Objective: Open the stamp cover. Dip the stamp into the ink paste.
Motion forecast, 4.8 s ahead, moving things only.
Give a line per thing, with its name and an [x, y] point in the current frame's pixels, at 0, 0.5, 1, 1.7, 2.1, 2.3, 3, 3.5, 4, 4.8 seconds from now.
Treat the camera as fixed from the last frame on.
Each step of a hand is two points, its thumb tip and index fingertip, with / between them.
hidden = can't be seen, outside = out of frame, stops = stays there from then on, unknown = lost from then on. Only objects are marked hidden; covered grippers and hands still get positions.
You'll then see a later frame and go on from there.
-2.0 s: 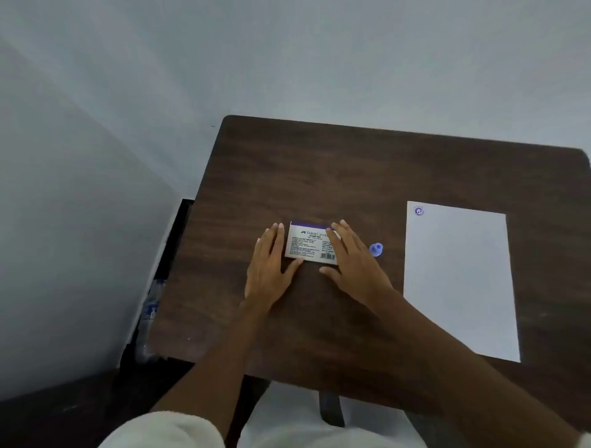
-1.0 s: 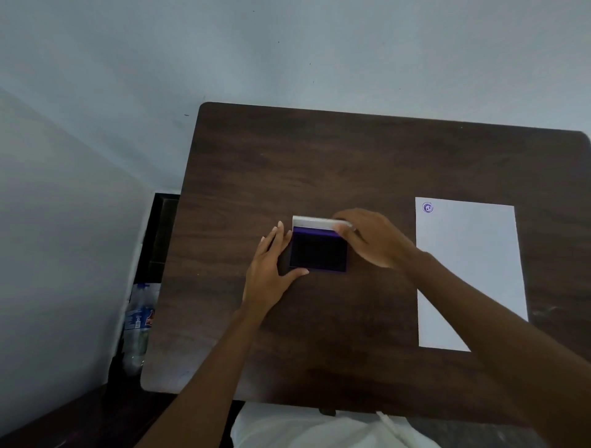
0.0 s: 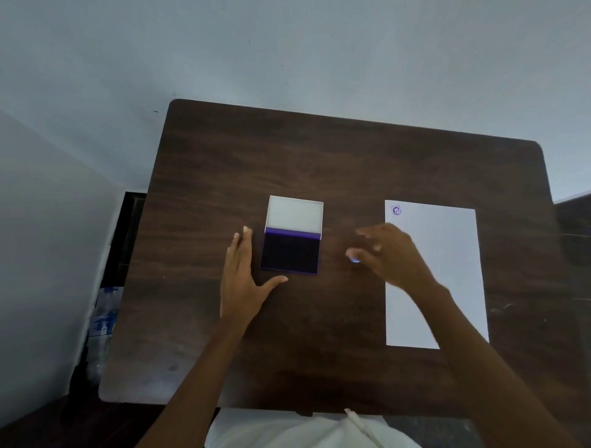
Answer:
small blue stamp: [356, 258] [367, 259] [369, 263] [389, 255] [313, 247] [298, 248] [298, 251] [297, 252] [308, 246] [406, 233]
left hand: [286, 274]/[249, 230] [355, 269]/[346, 248] [350, 273]/[344, 264] [363, 272]/[351, 255] [302, 274]/[244, 237] [306, 278]/[252, 234] [301, 266]/[259, 236] [300, 268]/[257, 236] [300, 267]/[256, 236] [309, 275]/[279, 248]
right hand: [349, 247]/[358, 234] [363, 257]/[366, 252] [368, 262]/[368, 255] [388, 255]/[386, 248] [311, 250]/[310, 243] [299, 256]/[294, 243] [294, 260]/[292, 239] [301, 269]/[295, 248] [311, 256]/[309, 246] [407, 232]/[406, 224]

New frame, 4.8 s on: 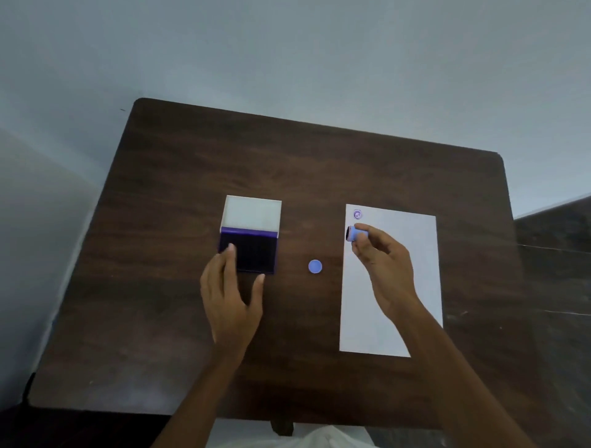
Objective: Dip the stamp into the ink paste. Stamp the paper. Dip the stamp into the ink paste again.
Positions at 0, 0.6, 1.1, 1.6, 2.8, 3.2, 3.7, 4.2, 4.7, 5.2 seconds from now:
small blue stamp: [356, 235] [381, 214] [378, 214] [372, 216] [441, 211] [416, 220] [278, 250] [253, 251] [256, 246] [254, 254]
left hand: [261, 275]/[229, 247] [377, 286]/[369, 259] [377, 284]/[365, 260] [377, 284]/[365, 260] [372, 282]/[370, 261] [347, 286]/[342, 272] [263, 275]/[207, 236] [255, 268]/[206, 223] stops
right hand: [357, 234]/[357, 226] [381, 217]/[382, 211] [376, 219]/[378, 210] [376, 228]/[373, 214] [442, 210]/[436, 206] [423, 219]/[413, 215] [277, 250]/[276, 244] [260, 268]/[255, 249] [253, 247]/[253, 237] [257, 268]/[250, 252]

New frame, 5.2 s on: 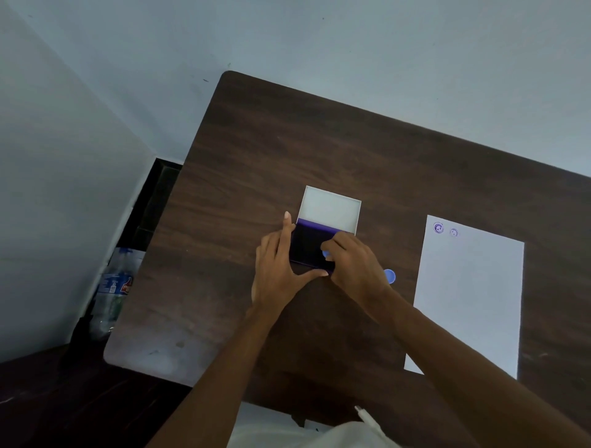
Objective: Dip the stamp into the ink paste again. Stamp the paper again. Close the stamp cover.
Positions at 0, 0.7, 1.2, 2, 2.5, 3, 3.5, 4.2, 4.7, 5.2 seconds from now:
small blue stamp: [327, 253] [495, 242] [479, 231] [470, 231] [463, 231] [469, 233] outside [417, 280] [403, 279] [393, 278]
left hand: [326, 269]/[284, 214] [461, 316]/[462, 292] [452, 311]/[449, 286] [452, 310]/[447, 284] [453, 308]/[448, 284] [453, 312]/[447, 286] [443, 325]/[442, 306] [388, 290]/[372, 263] unknown
right hand: [327, 267]/[323, 250] [488, 241]/[493, 233] [468, 235]/[474, 223] [459, 238]/[465, 225] [466, 246]/[462, 230] [464, 237]/[459, 227] outside/[585, 242] [409, 282]/[408, 270] [397, 281]/[394, 270] [389, 289]/[393, 274]

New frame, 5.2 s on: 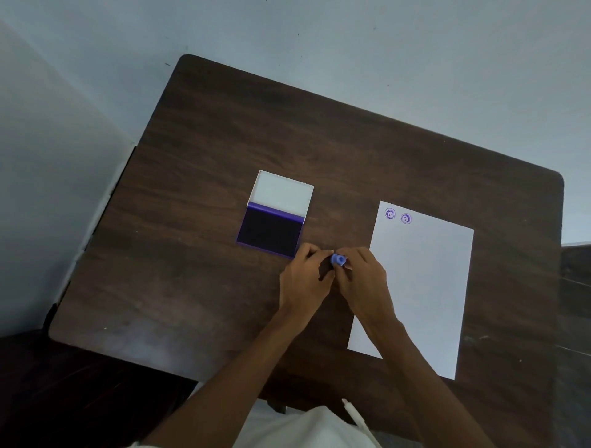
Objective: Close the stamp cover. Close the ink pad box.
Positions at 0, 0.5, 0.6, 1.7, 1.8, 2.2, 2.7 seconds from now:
purple ink pad box with white hinged lid: [276, 213] [276, 213] [276, 213] [277, 214] [276, 213] [275, 215] [268, 227]
left hand: [331, 265]/[322, 253] [331, 266]/[326, 258] [334, 269]/[328, 254] [243, 188]/[243, 179] [246, 188]/[246, 179] [243, 190]/[250, 181] [232, 220]/[239, 207]
right hand: [338, 272]/[345, 258] [336, 265]/[341, 260] [336, 264]/[341, 260] [310, 203]/[319, 197] [310, 202]/[318, 196] [311, 190]/[317, 182] [293, 247]/[295, 232]

